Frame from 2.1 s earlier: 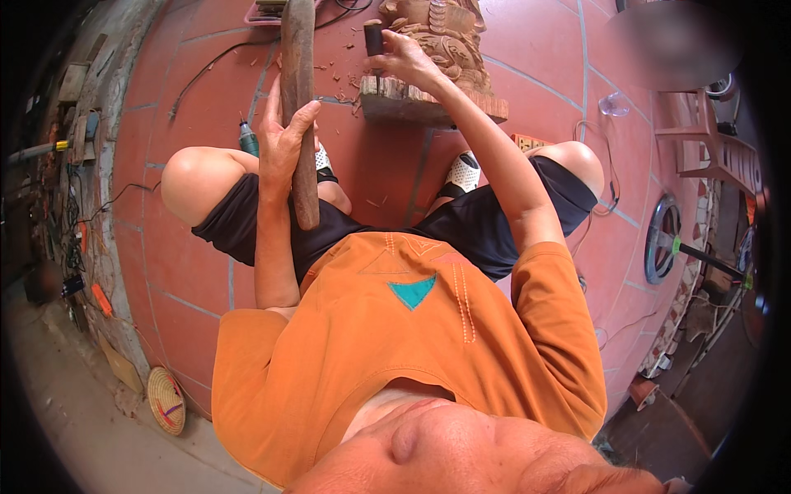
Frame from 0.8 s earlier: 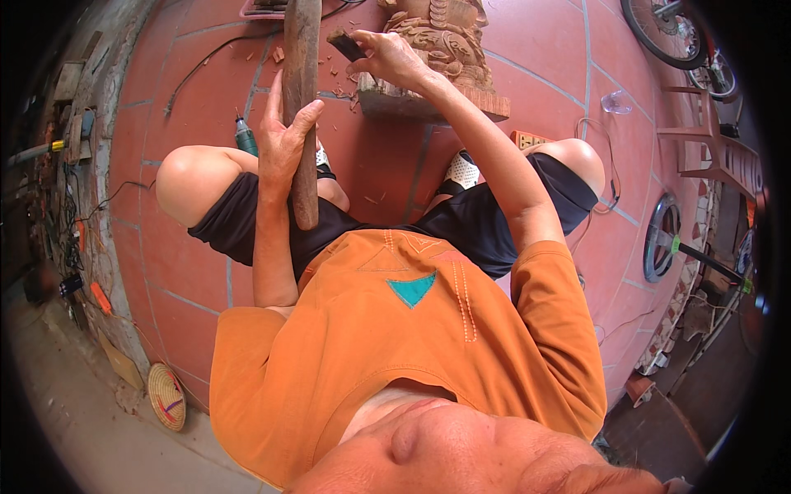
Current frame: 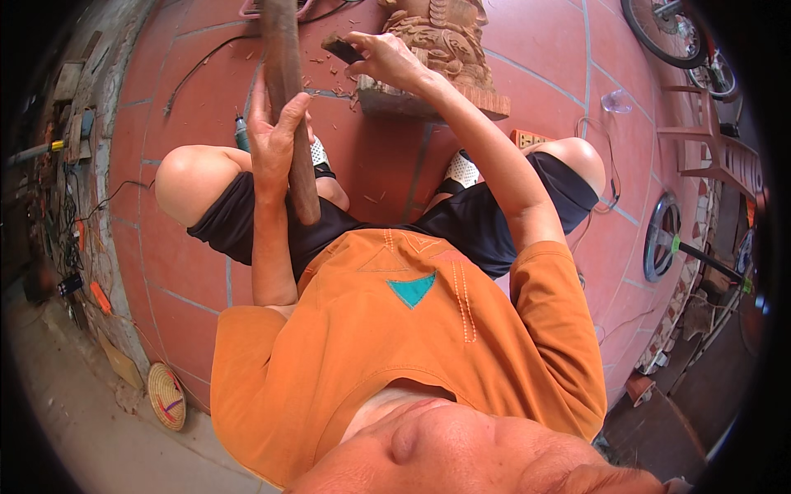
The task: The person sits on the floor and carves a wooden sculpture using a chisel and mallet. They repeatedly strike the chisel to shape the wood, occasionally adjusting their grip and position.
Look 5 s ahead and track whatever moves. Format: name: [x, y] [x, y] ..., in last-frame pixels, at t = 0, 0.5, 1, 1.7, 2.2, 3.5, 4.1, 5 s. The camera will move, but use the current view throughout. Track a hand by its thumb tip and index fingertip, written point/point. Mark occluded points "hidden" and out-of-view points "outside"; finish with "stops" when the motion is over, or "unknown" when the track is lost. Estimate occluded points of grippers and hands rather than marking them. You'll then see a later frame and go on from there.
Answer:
long wooden mallet stick: [288, 99] [283, 100] [284, 99] [293, 104] [303, 104] [311, 97] [306, 98] [283, 86]
dark-handled chisel: [352, 57] [352, 56] [353, 54] [364, 44] [369, 36] [358, 48] stops
left hand: [304, 94]/[277, 64] [298, 93]/[273, 64] [300, 89]/[278, 61] [310, 95]/[285, 67] [320, 97]/[289, 68] [320, 91]/[286, 60] [323, 91]/[295, 61] [301, 79]/[270, 48]
right hand: [346, 72]/[345, 40] [346, 73]/[345, 41] [346, 74]/[346, 40] [359, 60]/[361, 35] [360, 49]/[366, 27] [349, 65]/[351, 34] [351, 63]/[353, 36] [351, 66]/[354, 41]

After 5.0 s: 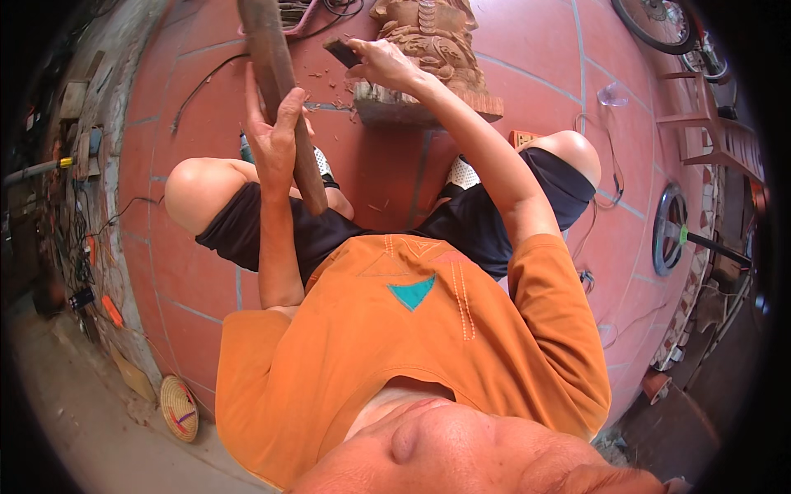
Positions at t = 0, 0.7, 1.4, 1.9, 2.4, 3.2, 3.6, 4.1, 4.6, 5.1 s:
long wooden mallet stick: [282, 96] [302, 100] [302, 108] [293, 112] [292, 112] [296, 111] [296, 111] [291, 109] [281, 105] [272, 99]
dark-handled chisel: [351, 59] [349, 58] [350, 56] [359, 46] [359, 48] [352, 59] stops
left hand: [297, 89]/[268, 62] [305, 92]/[269, 64] [318, 103]/[297, 75] [308, 106]/[292, 82] [309, 105]/[290, 78] [313, 108]/[293, 82] [313, 108]/[293, 81] [306, 106]/[285, 80] [297, 100]/[274, 73] [284, 95]/[265, 70]
right hand: [347, 75]/[348, 51] [343, 74]/[344, 47] [345, 72]/[348, 51] [349, 58]/[359, 39] [349, 59]/[352, 40] [345, 75]/[345, 49] [344, 77]/[345, 49] stops

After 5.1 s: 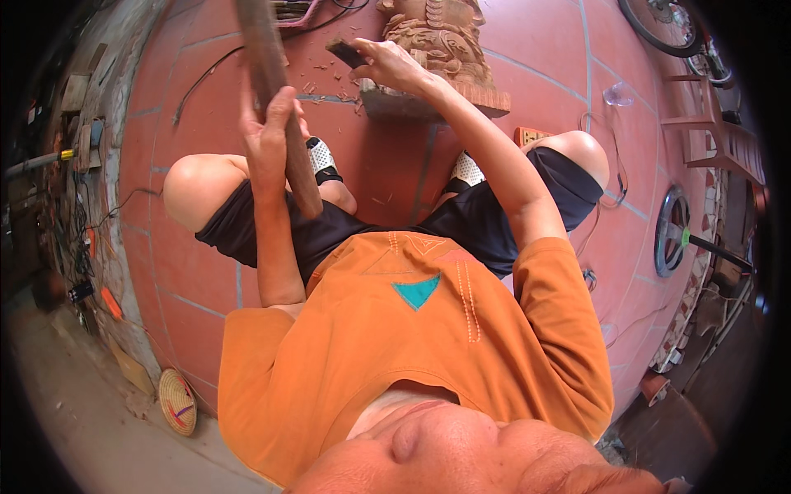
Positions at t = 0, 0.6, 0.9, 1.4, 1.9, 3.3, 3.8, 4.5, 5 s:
long wooden mallet stick: [276, 93] [297, 104] [295, 109] [294, 105] [288, 100] [253, 92] [279, 14] outside [374, 6]
dark-handled chisel: [356, 59] [356, 57] [361, 52] [360, 61] [358, 65] [383, 43] [427, 15] [424, 59] [423, 59]
left hand: [288, 88]/[269, 62] [315, 101]/[291, 72] [312, 105]/[289, 76] [312, 103]/[287, 73] [306, 101]/[277, 70] [267, 63]/[266, 31] outside [385, 26]/outside [381, 30]/outside
right hand: [350, 78]/[349, 48] [351, 72]/[353, 48] [353, 68]/[359, 43] [351, 79]/[354, 51] [352, 82]/[352, 55] [372, 56]/[375, 45] [410, 19]/[419, 11] [409, 55]/[420, 51] [406, 57]/[418, 51]

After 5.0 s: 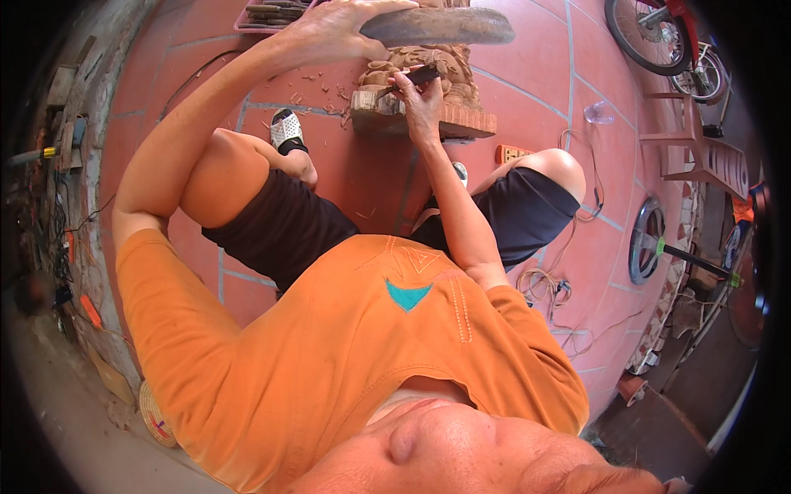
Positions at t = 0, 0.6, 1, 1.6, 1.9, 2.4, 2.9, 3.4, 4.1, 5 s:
long wooden mallet stick: [377, 27] [377, 37] [382, 40] [386, 41] [399, 29] [382, 45] [394, 35] [404, 29] [383, 45] [379, 69]
dark-handled chisel: [414, 78] [412, 78] [413, 80] [405, 77] [406, 77] [415, 81] [404, 83] [406, 83] [406, 87] [402, 90]
left hand: [382, 53]/outside [380, 62]/[412, 8] [383, 64]/[416, 13] [376, 61]/[421, 18] [394, 56]/outside [393, 73]/[415, 21] [400, 58]/[436, 5] [427, 61]/outside [397, 75]/[423, 12] [392, 88]/[430, 37]

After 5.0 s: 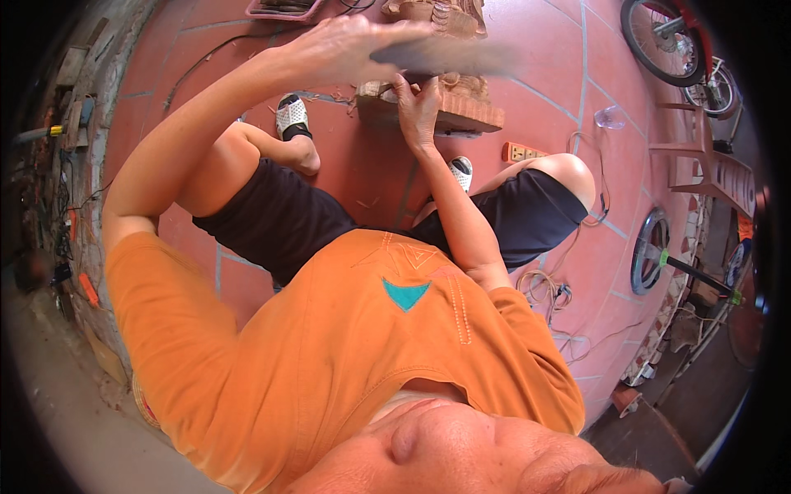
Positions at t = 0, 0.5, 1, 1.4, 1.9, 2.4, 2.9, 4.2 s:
long wooden mallet stick: [386, 53] [385, 37] [383, 65] [408, 52] [392, 69] [422, 30] [395, 61] [389, 36]
left hand: [398, 73]/[439, 24] [396, 62]/[426, 6] [375, 75]/[426, 43] [416, 73]/[469, 22] [376, 85]/[384, 61] [431, 60]/[419, 20] [387, 76]/[404, 47] [388, 60]/[387, 26]

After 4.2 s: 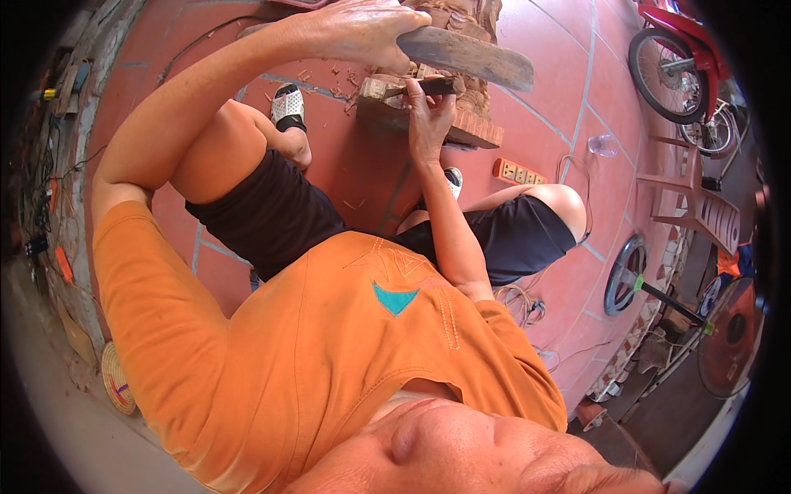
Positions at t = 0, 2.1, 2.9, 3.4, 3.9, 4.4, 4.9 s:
long wooden mallet stick: [408, 42] [406, 67] [424, 34] [433, 36] [432, 42] [408, 52] [424, 30]
left hand: [403, 67]/[407, 30] [401, 85]/[425, 53] [423, 64]/[412, 27] [431, 65]/[425, 26] [432, 70]/[428, 30] [402, 73]/[402, 39] [429, 61]/[418, 22]

